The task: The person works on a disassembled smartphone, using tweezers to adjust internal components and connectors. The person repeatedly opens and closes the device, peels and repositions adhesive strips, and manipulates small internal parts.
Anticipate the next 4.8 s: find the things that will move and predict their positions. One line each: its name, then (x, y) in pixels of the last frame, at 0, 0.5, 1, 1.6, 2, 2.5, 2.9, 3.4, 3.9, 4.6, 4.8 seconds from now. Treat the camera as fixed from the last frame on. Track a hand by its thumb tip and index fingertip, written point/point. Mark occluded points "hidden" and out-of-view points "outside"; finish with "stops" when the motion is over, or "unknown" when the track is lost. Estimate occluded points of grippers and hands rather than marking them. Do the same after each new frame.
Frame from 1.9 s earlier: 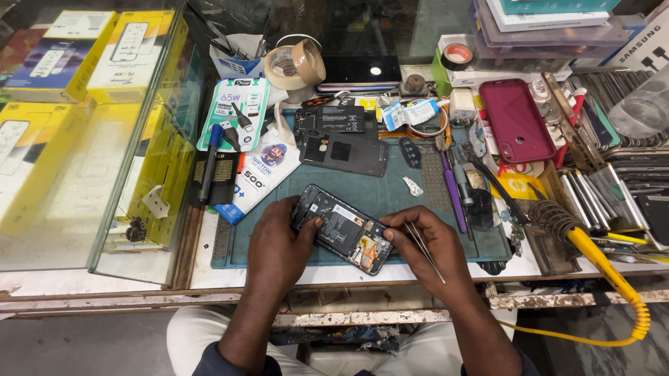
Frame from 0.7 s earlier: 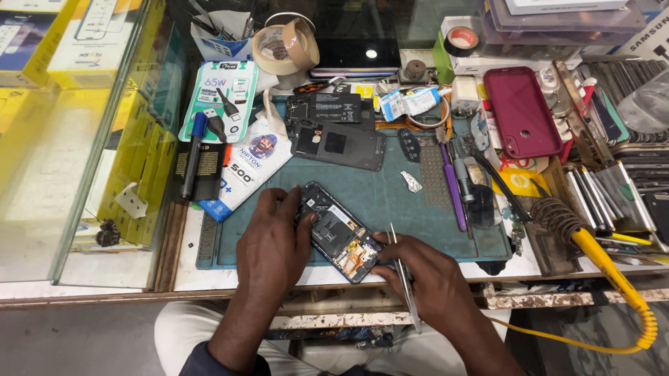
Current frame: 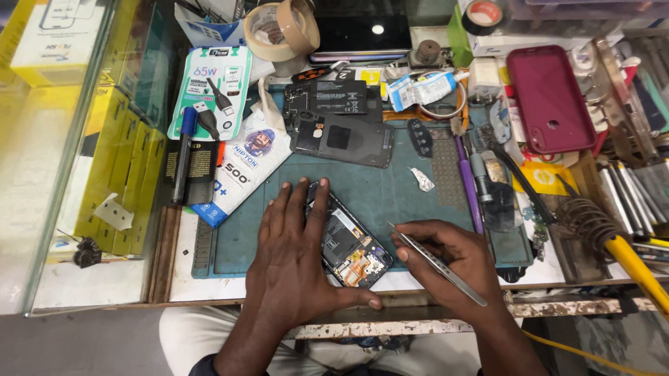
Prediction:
metal tweezers: (438, 265) (446, 267) (444, 269) (444, 274) (442, 278) (441, 268) (435, 289) (444, 274) (438, 274) (445, 257) (459, 255)
left hand: (382, 308)/(318, 179) (376, 307)/(292, 175) (383, 308)/(312, 181) (383, 303)/(313, 180) (381, 304)/(315, 177) (377, 303)/(314, 176) (377, 302)/(318, 176) (377, 304)/(317, 176) (379, 302)/(316, 178) (376, 326)/(323, 180) (373, 325)/(324, 183)
right hand: (403, 251)/(401, 229) (408, 249)/(402, 239) (406, 257)/(402, 246) (408, 260)/(404, 250) (404, 266)/(401, 250) (400, 261)/(400, 255) (402, 272)/(403, 259) (407, 262)/(407, 255) (405, 260)/(399, 244) (405, 248)/(408, 232) (421, 246)/(426, 232)

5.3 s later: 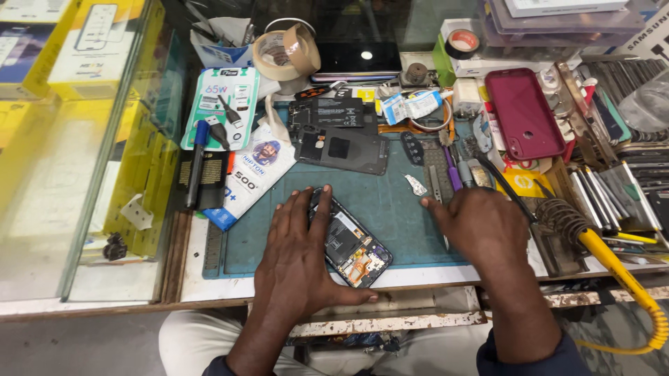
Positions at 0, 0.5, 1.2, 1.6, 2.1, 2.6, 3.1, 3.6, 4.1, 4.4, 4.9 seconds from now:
opened smartphone with exposed battery: (346, 240) (345, 239) (344, 238) (343, 238) (345, 238) (342, 235) (347, 231) (355, 225) stops
metal tweezers: (441, 217) (438, 211) (432, 202) stops
small thin silver metal pry piece: (416, 186) (415, 186) (383, 213) (375, 215) (366, 216) (375, 205) (377, 209) (394, 218) (392, 218) (396, 222) (394, 227)
left hand: (375, 302)/(322, 184) (374, 304)/(326, 188) (373, 300)/(322, 187) (373, 300)/(319, 186) (353, 301)/(328, 177) (325, 303)/(350, 178) (319, 288)/(331, 187) (365, 284)/(331, 207) (360, 282)/(329, 211) stops
right hand: (423, 205)/(458, 223) (406, 186)/(413, 182) (376, 224)/(369, 215) (370, 221)/(367, 215) (374, 221)/(357, 213) (371, 222)/(365, 205) (375, 221)/(360, 195) (384, 229)/(377, 214) (381, 229)/(373, 216) (389, 230)/(381, 213) (382, 235)/(377, 216)

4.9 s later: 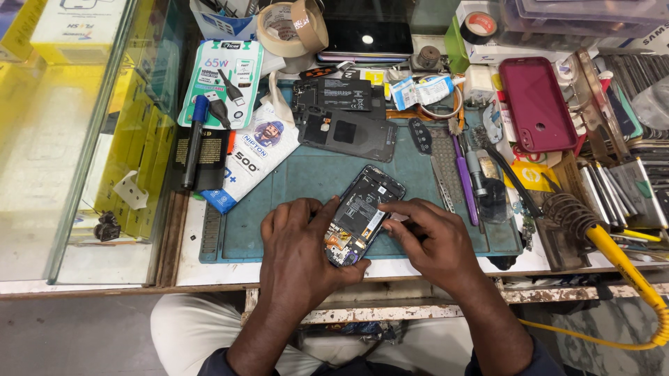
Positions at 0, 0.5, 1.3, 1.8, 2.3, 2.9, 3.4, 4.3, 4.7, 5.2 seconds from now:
small thin silver metal pry piece: (398, 217) (397, 214) (396, 210) (403, 217) (399, 227) hidden hidden (399, 232) (393, 246) hidden
right hand: (387, 225)/(383, 205) (379, 233)/(370, 208) (384, 221)/(376, 208) (397, 226)/(390, 213) (400, 236)/(386, 227) (396, 238)/(384, 227) (399, 240)/(380, 231) (404, 237)/(389, 226) (393, 248)/(382, 241) (392, 249)/(378, 242)

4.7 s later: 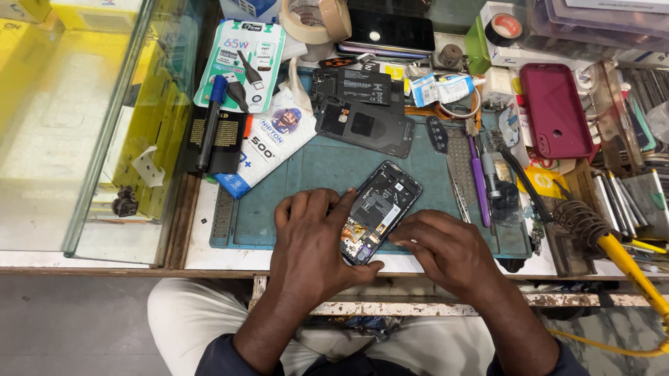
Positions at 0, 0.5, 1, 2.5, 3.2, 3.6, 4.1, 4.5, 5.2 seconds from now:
small thin silver metal pry piece: (408, 242) hidden hidden (417, 253) (382, 250) (425, 244) (425, 241) (446, 228) (426, 217)
left hand: (373, 268)/(349, 191) (374, 268)/(350, 191) (376, 266)/(349, 191) (375, 264)/(350, 192) (371, 270)/(348, 194) (375, 269)/(348, 192) (375, 244)/(353, 191) (377, 261)/(351, 187) (346, 266)/(341, 191)
right hand: (407, 244)/(397, 236) (406, 245)/(393, 237) (407, 248)/(392, 235) (404, 252)/(399, 237) (400, 254)/(389, 243) (410, 242)/(407, 234) (413, 238)/(412, 229) (437, 222)/(436, 210) (468, 208)/(472, 183)

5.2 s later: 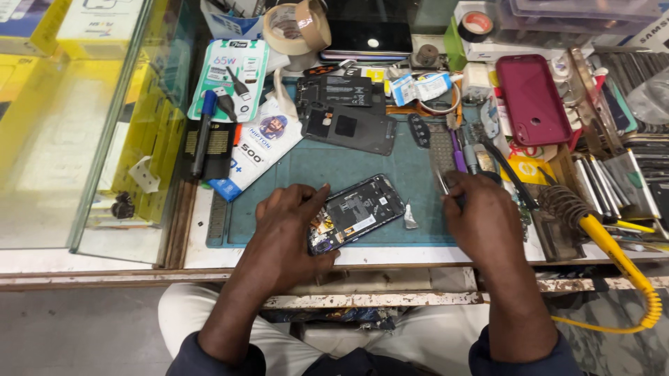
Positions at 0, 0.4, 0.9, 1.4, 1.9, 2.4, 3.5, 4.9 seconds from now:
metal tweezers: (444, 187) (446, 191) (435, 223) (429, 226) (403, 245) (396, 247) stops
left hand: (331, 259)/(323, 189) (332, 274)/(311, 190) (322, 261)/(311, 198) (317, 259)/(325, 191) (315, 262)/(319, 186) stops
right hand: (447, 198)/(448, 174) (434, 202)/(434, 190) (411, 221)/(422, 214) (403, 226)/(403, 209) (370, 251)/(369, 240) (365, 255)/(365, 245) stops

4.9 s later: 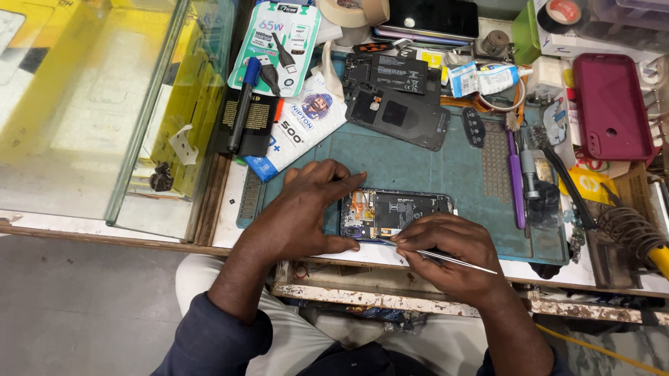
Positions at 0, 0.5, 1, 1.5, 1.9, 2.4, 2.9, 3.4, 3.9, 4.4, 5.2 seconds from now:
metal tweezers: (441, 258) (441, 259) (449, 259) (458, 275) (449, 269) (452, 256) (451, 251) stops
left hand: (351, 256)/(364, 178) (352, 255)/(364, 177) (351, 258)/(365, 179) (386, 276)/(383, 263) (367, 292)/(366, 293) (353, 254)/(337, 188) (359, 257)/(344, 178) (361, 253)/(344, 180) (366, 254)/(343, 179) (364, 248)/(344, 180) (367, 247)/(346, 179)
right hand: (402, 255)/(404, 246) (403, 252)/(407, 245) (408, 250)/(412, 244) (414, 276)/(423, 264) (422, 277)/(424, 263) (416, 254)/(420, 242) stops

